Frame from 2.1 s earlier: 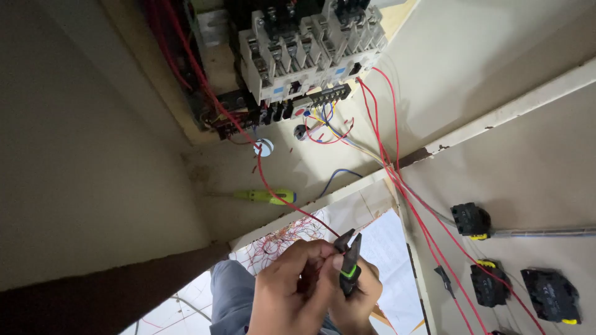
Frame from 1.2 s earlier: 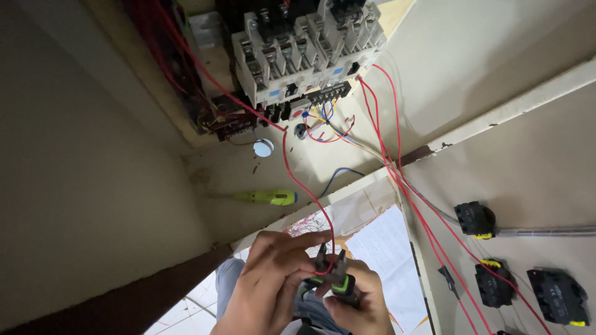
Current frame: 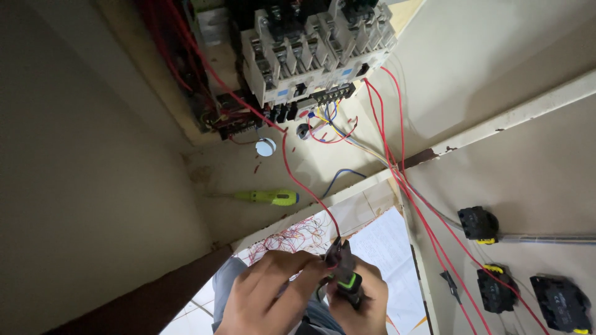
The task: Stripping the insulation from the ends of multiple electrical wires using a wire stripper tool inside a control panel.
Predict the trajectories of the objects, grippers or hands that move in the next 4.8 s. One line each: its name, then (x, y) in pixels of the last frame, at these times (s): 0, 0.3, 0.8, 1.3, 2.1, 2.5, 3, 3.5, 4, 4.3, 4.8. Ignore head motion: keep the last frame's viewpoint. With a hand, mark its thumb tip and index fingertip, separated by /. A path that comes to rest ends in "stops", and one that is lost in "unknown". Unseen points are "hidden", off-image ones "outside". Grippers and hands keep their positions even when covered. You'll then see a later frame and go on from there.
black and green pliers: (346, 276) (345, 280) (348, 279) (351, 278) (349, 279) (351, 276) (339, 264) (342, 278) stops
long red wire: (285, 135) (287, 140) (298, 138) (297, 138) (294, 139) (289, 141) (273, 126) (260, 124) stops
left hand: (312, 281)/(325, 267) (321, 272)/(328, 260) (332, 270)/(335, 264) (336, 270)/(338, 263) (332, 271)/(326, 263) (335, 273)/(332, 268) (312, 252)/(313, 250) (321, 253)/(321, 248) (326, 251)/(326, 249) stops
right hand: (333, 287)/(326, 282) (321, 271)/(315, 254) (324, 268)/(313, 255) (328, 272)/(330, 279) (328, 270)/(320, 273) (333, 273)/(332, 271) (326, 283)/(316, 262) (329, 288)/(322, 286) (335, 289)/(335, 294) stops

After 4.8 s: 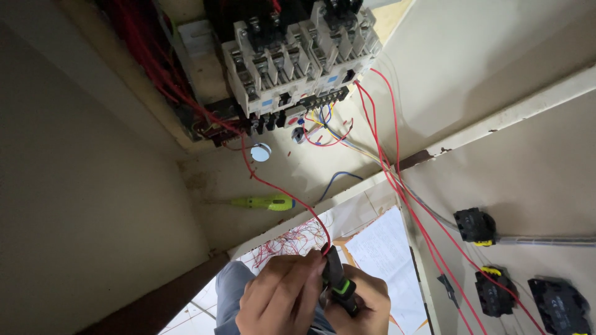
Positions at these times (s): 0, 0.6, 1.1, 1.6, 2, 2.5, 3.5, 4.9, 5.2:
black and green pliers: (340, 282) (342, 283) (342, 294) (341, 278) (349, 279) (341, 277) (344, 285) (358, 281) (355, 278)
long red wire: (242, 138) (233, 144) (233, 152) (250, 118) (230, 131) (162, 192) (182, 171) (184, 214) (195, 223)
left hand: (316, 260)/(316, 256) (315, 256)/(320, 255) (321, 219)/(304, 264) (278, 241)/(295, 264) (312, 245)/(314, 258) (295, 247)/(308, 255) (306, 258)/(302, 272) (335, 257)/(333, 259) (319, 247)/(319, 253)
right hand: (331, 299)/(331, 301) (326, 303)/(339, 268) (333, 300)/(329, 328) (327, 302)/(318, 279) (346, 297)/(338, 302) (339, 295)/(324, 275) (335, 297)/(328, 287) (355, 305)/(350, 294) (361, 292)/(338, 282)

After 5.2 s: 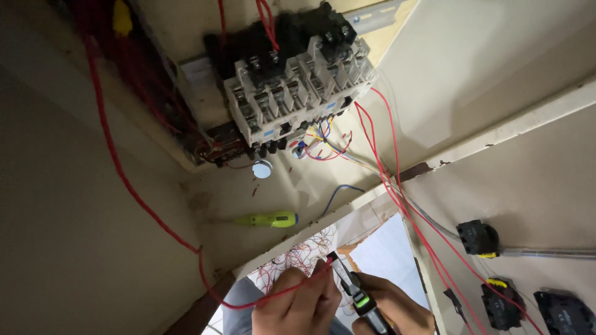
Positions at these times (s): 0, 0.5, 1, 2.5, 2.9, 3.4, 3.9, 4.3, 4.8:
black and green pliers: (359, 297) (359, 296) (359, 294) (370, 296) (372, 303) stops
long red wire: (199, 251) (209, 256) (210, 253) (229, 197) (216, 200) (212, 244) (217, 249) (215, 240) (220, 236)
left hand: (322, 270)/(321, 275) (320, 268)/(331, 270) (319, 270)/(333, 265) (339, 287)/(345, 297) (349, 283)/(353, 287) (338, 274)/(341, 269) (338, 274)/(335, 270) (336, 273)/(335, 275) (344, 286)/(342, 271)
right hand: (365, 312)/(342, 301) (358, 314)/(343, 299) (364, 308)/(342, 304) (358, 301)/(348, 315) (386, 323)/(355, 298) (373, 329)/(362, 314) (366, 330)/(360, 317) (366, 325)/(358, 312) (366, 313)/(356, 313)

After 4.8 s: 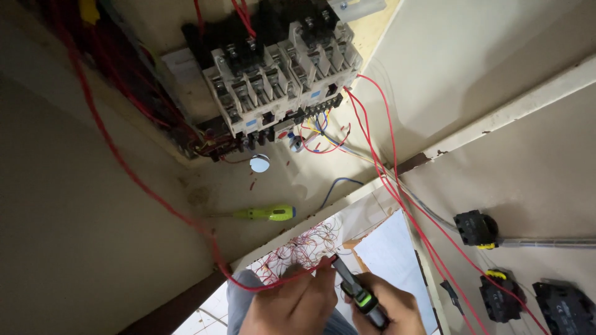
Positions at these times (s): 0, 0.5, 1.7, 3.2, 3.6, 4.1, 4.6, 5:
black and green pliers: (361, 295) (348, 302) (344, 305) (294, 270) (324, 238) (342, 282) (337, 290) (330, 295)
long red wire: (205, 229) (210, 197) (186, 203) (139, 200) (177, 191) (209, 174) (219, 155) (253, 144)
left hand: (331, 278)/(328, 262) (321, 266)/(323, 260) (304, 282)/(304, 272) (265, 254)/(269, 270) (296, 289)/(302, 287) (306, 293)/(302, 279) (274, 272)/(285, 273) (283, 270)/(295, 282)
right hand: (357, 305)/(348, 305) (347, 318)/(348, 292) (335, 325)/(335, 310) (296, 278)/(291, 273) (318, 270)/(319, 262) (346, 308)/(322, 284) (341, 314)/(320, 300) (335, 316)/(310, 293)

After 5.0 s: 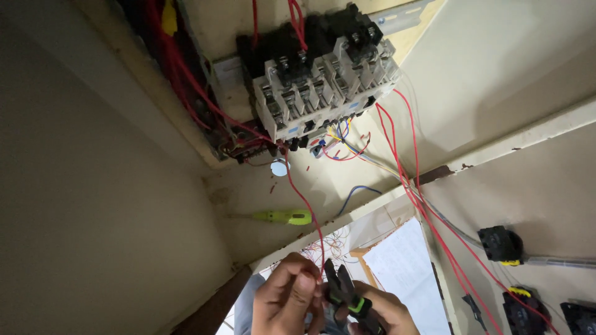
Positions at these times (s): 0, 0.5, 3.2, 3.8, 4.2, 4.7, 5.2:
black and green pliers: (350, 301) (351, 304) (374, 331) (358, 318) (349, 318) (353, 310) (360, 299)
long red wire: (285, 149) (275, 159) (299, 181) (296, 176) (312, 171) (294, 171) (293, 166)
left hand: (311, 273)/(321, 285) (325, 287)/(324, 295) (345, 322)/(340, 329) (335, 288)/(350, 319) (327, 289)/(327, 305) (334, 301)/(332, 305) (317, 303)/(340, 290)
right hand: (354, 322)/(330, 297) (350, 325)/(338, 320) (352, 327)/(350, 325) (347, 303)/(343, 301) (323, 302)/(338, 296) (335, 304)/(324, 295) (347, 321)/(354, 320)

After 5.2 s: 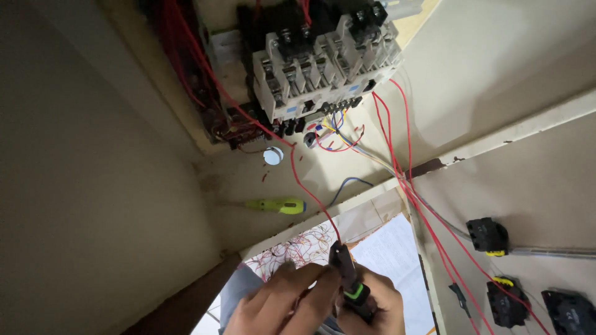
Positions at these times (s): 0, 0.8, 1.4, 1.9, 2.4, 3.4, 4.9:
black and green pliers: (352, 286) (388, 295) (435, 326) outside outside outside (391, 323)
long red wire: (293, 147) (336, 144) (363, 148) (369, 182) (369, 221) (325, 191) (317, 171)
left hand: (313, 284)/(337, 272) (377, 290)/(378, 289) (416, 326)/(422, 316) outside outside outside outside
right hand: (339, 307)/(346, 306) (362, 288)/(346, 271) (409, 327)/(373, 268) outside/(416, 325) outside (364, 321)/(375, 325) (369, 334)/(367, 321)

